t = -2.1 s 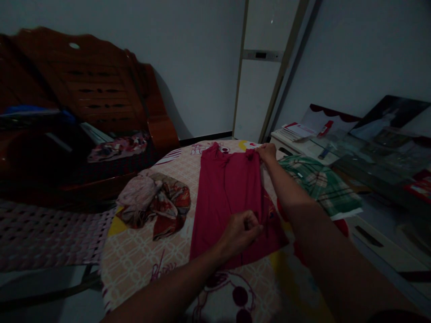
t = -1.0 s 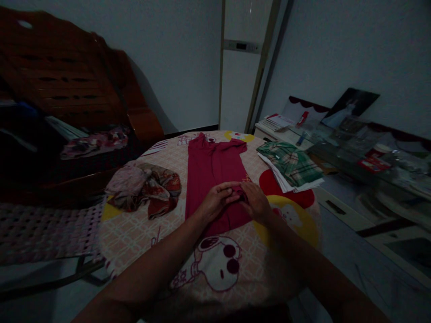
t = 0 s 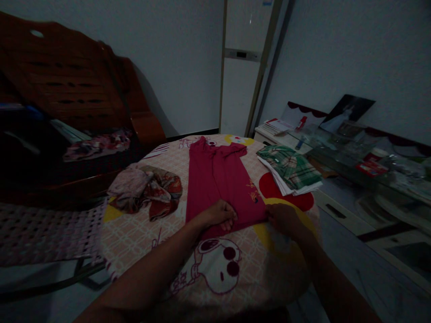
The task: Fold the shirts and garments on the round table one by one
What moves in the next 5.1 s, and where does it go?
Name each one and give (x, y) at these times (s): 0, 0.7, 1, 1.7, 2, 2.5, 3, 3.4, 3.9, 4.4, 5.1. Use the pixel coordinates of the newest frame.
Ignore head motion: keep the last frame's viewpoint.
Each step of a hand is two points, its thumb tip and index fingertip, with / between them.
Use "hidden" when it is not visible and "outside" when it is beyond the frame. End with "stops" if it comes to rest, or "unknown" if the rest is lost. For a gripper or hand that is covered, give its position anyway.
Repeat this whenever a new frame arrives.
magenta short-sleeved shirt: (219, 181) (219, 181) (219, 184) (217, 184) (217, 182) (218, 180) (219, 181) (218, 181) (217, 172) (215, 166) (220, 186)
left hand: (240, 216)/(236, 222) (241, 217)/(236, 224) (240, 218)/(235, 225) (238, 220)/(235, 227) (240, 220)/(235, 225) (241, 218)/(236, 223) (232, 217)/(229, 221) (218, 234)/(224, 226) (197, 190)/(209, 191) (199, 196)/(205, 191) (199, 224)/(197, 225)
right hand: (269, 215)/(267, 216) (252, 184)/(254, 187) (234, 165)/(230, 162) (220, 153)/(218, 155) (223, 160)/(217, 156) (246, 203)/(239, 197) (248, 220)/(242, 207) (255, 219)/(240, 213) (246, 179)/(241, 181) (240, 187)/(232, 183) (253, 203)/(257, 206)

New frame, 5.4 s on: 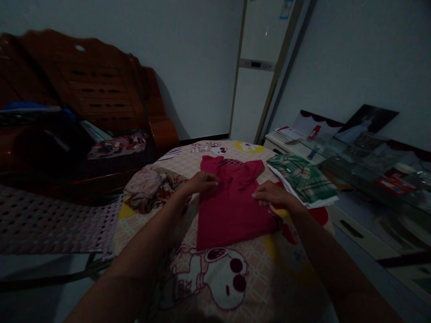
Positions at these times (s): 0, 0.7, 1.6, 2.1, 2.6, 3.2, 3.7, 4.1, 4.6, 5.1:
magenta short-sleeved shirt: (232, 201) (235, 207) (235, 209) (234, 211) (234, 211) (234, 206) (234, 208) (234, 210) (234, 211) (233, 204)
left hand: (219, 187)/(219, 187) (207, 159)/(206, 163) (213, 168)/(205, 172) (216, 168)/(208, 172) (211, 171)/(209, 172) (213, 156)/(208, 156) (213, 165)/(211, 165) (208, 170)/(211, 167) (206, 165)/(208, 165) (204, 152)/(205, 149)
right hand: (252, 197)/(259, 203) (256, 163)/(257, 166) (248, 173)/(251, 176) (251, 176)/(251, 179) (247, 174)/(252, 178) (254, 155)/(253, 160) (253, 162)/(252, 163) (255, 166)/(251, 165) (254, 169)/(253, 171) (257, 156)/(256, 157)

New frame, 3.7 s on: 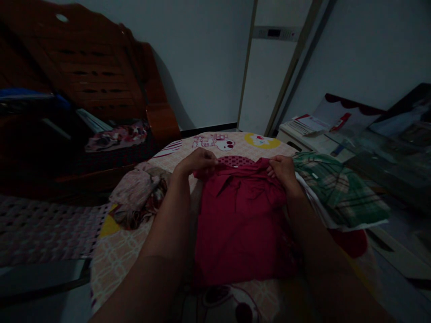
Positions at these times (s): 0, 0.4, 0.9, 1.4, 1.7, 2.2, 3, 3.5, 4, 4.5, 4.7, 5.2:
magenta short-sleeved shirt: (242, 221) (242, 220) (242, 219) (242, 214) stops
left hand: (218, 166)/(215, 166) (212, 170)/(215, 167) (210, 164)/(212, 164) (207, 149)/(208, 145) (205, 144)/(206, 139) (208, 159)/(209, 150) (197, 157)/(199, 152) (192, 162)/(194, 161) (200, 164)/(200, 159) (201, 156)/(202, 154) (207, 153)/(208, 148) (202, 162)/(203, 156)
right hand: (268, 162)/(267, 164) (269, 167)/(265, 165) (268, 170)/(266, 171) (274, 156)/(272, 156) (271, 147)/(271, 144) (252, 166)/(249, 154) (245, 166)/(241, 167) (233, 184)/(228, 176) (234, 184)/(226, 177) (234, 183)/(229, 174) (236, 183)/(230, 176) (232, 182)/(230, 177)

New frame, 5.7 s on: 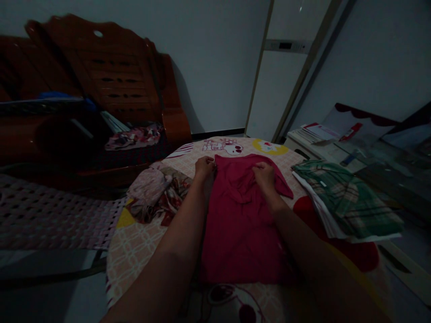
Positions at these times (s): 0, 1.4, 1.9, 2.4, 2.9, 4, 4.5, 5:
right hand: (251, 170)/(248, 168) (250, 169)/(250, 163) (252, 176)/(246, 173) (247, 193)/(243, 195) (245, 203)/(245, 204) (251, 182)/(247, 182) (254, 182)/(251, 183) (286, 188)/(288, 187)

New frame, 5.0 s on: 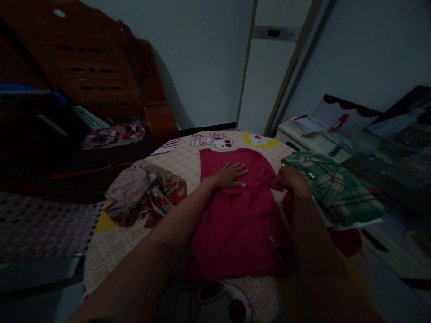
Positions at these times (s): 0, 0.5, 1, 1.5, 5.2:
left hand: (246, 184)/(250, 169) (255, 182)/(259, 172) (254, 183)/(257, 184) (246, 173)/(245, 178) (217, 161)/(219, 165)
right hand: (277, 181)/(279, 180) (270, 157)/(274, 160) (274, 150)/(275, 154) (263, 143)/(265, 146) (254, 145)/(252, 149)

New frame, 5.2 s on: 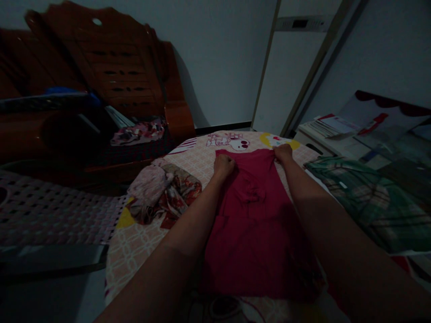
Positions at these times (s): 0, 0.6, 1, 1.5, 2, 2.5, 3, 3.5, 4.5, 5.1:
magenta short-sleeved shirt: (254, 216) (253, 216) (253, 216) (253, 215) (250, 213) (250, 213) (250, 210) (253, 212) (253, 210) (251, 185)
left hand: (232, 162)/(234, 166) (232, 161)/(234, 165) (232, 159)/(234, 163) (232, 162)/(234, 165) (231, 161)/(236, 159) (243, 169)/(245, 165) (242, 178)/(246, 176) (243, 225)/(244, 215) (243, 209)/(243, 208) (234, 151)/(235, 150)
right hand: (272, 146)/(270, 150) (272, 152)/(269, 152) (272, 151)/(270, 150) (267, 154)/(264, 153) (246, 184)/(249, 185) (250, 193)/(252, 195) (275, 214)/(282, 213) (307, 234)/(293, 226) (294, 215)/(288, 211) (274, 147)/(269, 147)

